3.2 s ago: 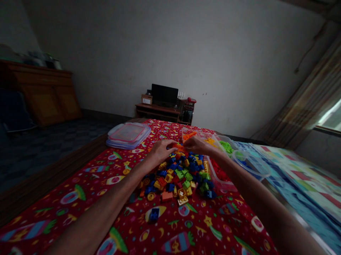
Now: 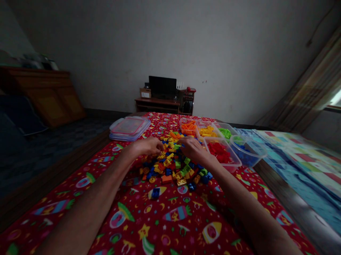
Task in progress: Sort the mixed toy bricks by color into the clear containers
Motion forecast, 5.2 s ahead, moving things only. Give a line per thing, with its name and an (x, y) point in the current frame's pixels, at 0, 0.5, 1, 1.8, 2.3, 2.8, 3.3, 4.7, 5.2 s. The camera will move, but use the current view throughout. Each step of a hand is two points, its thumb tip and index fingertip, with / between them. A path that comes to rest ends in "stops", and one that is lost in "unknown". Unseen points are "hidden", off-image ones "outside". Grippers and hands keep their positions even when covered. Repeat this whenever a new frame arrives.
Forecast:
yellow toy bricks: hidden hidden (172, 144) (175, 140) (204, 124) hidden hidden hidden hidden
red toy brick: hidden hidden hidden hidden hidden hidden hidden (181, 146) (220, 140)
left hand: (159, 154)/(162, 155) (159, 158)/(162, 156) (170, 142)/(170, 142) (182, 143)/(171, 125) (166, 129)/(166, 121) (166, 152)/(170, 145) (163, 148)/(166, 143) (174, 154)/(173, 154) (172, 151)/(172, 151)
right hand: (183, 147)/(178, 147) (175, 154)/(174, 157) (175, 146)/(170, 142) (176, 149)/(172, 143) (204, 125)/(203, 126) (189, 145)/(186, 148) (163, 178)/(158, 175) (190, 147)/(188, 148) (219, 137)/(222, 139)

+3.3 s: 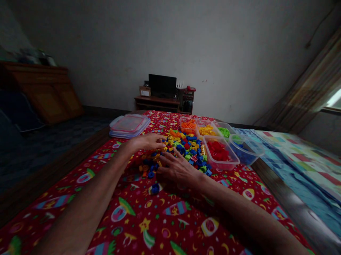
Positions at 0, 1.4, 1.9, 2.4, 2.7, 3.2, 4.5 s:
red toy brick: hidden (181, 144) (219, 139) hidden hidden hidden hidden
left hand: (163, 146)/(166, 140) (173, 152)/(173, 152) (172, 148)/(172, 149) (167, 149)/(169, 148) (164, 147)/(166, 148) (165, 150)/(168, 150) (164, 135)/(166, 136)
right hand: (163, 175)/(158, 172) (190, 145)/(188, 146) (218, 136)/(221, 138) (197, 144)/(197, 149) (192, 144)/(191, 149) (180, 143)/(175, 142) (203, 124)/(202, 117)

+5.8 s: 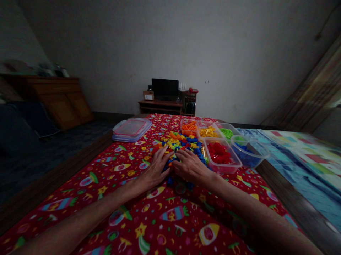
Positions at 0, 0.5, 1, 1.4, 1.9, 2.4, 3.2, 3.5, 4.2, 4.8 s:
pile of mixed toy bricks: (180, 153) (178, 159) (181, 152) (177, 164) stops
yellow toy bricks: hidden hidden (178, 162) (178, 156) (175, 154) (176, 146) (195, 137) hidden hidden hidden
left hand: (171, 166)/(175, 153) (143, 194)/(143, 164) (170, 161)/(168, 146) (162, 154)/(166, 154) (165, 145)/(164, 145) (177, 149)/(175, 144) (168, 144)/(170, 147) (165, 144)/(168, 146) (160, 153)/(163, 149) (173, 153)/(175, 153)
right hand: (176, 167)/(174, 165) (184, 163)/(185, 166) (180, 174)/(176, 170) (183, 159)/(182, 160) (175, 156)/(175, 157) (175, 155)/(175, 155) (191, 139)/(190, 142) (204, 123)/(206, 122) (187, 155)/(188, 153) (181, 151)/(179, 147)

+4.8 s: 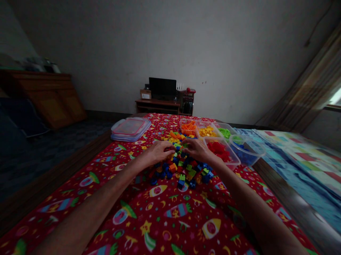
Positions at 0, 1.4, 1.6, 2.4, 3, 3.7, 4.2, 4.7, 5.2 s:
left hand: (175, 152)/(176, 152) (179, 149)/(177, 144) (181, 148)/(178, 142) (164, 140)/(167, 140) (167, 146)/(168, 140) (165, 145)/(169, 146) (166, 150)/(169, 145) (175, 153)/(180, 149) (181, 144)/(179, 139)
right hand: (183, 150)/(180, 146) (185, 140)/(186, 142) (179, 142)/(179, 145) unknown

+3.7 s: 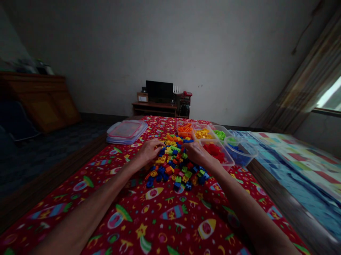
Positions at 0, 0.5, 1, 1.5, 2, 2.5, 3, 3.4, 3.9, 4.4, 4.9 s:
pile of mixed toy bricks: (176, 166) (176, 166) (176, 166) (176, 166) (176, 166) (176, 166) (176, 166) (175, 158) (178, 158) (173, 163) (173, 163)
blue toy bricks: hidden hidden hidden (173, 146) (182, 144) (185, 142) (238, 135) hidden hidden hidden hidden
left hand: (162, 148)/(166, 148) (163, 152)/(166, 148) (172, 155)/(177, 151) (177, 147)/(175, 141) (180, 147)/(178, 152) (171, 140)/(179, 142) (179, 148)/(181, 149) (201, 198)/(208, 192) (179, 160)/(181, 158) (170, 151)/(172, 150) (170, 150)/(172, 148)
right hand: (189, 151)/(181, 150) (186, 151)/(181, 150) (183, 155)/(178, 152) (178, 153)/(174, 142) (179, 149)/(173, 141) (183, 145)/(178, 139) (236, 137)/(234, 132) (219, 133)/(216, 130) (200, 145)/(194, 145) (189, 157)/(182, 155) (176, 159)/(173, 154)

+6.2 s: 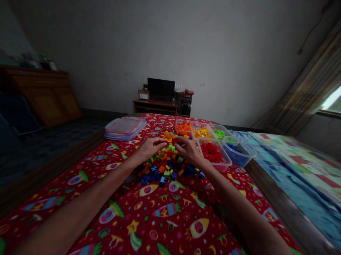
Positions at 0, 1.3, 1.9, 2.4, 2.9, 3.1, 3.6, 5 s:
long green toy brick: hidden hidden hidden (168, 147) (176, 144) (204, 128) (217, 120) hidden
left hand: (168, 144)/(167, 145) (153, 145)/(154, 145) (170, 147)/(172, 145) (165, 148)/(169, 142) (173, 141)/(175, 139) (168, 138)/(172, 140) (167, 140)/(170, 141) (155, 141)/(160, 140)
right hand: (175, 145)/(172, 142) (189, 145)/(186, 147) (178, 152)/(179, 151) (180, 151)/(180, 146) (182, 146)/(180, 139) (206, 130)/(206, 125) (215, 120)/(217, 127) (161, 140)/(157, 141)

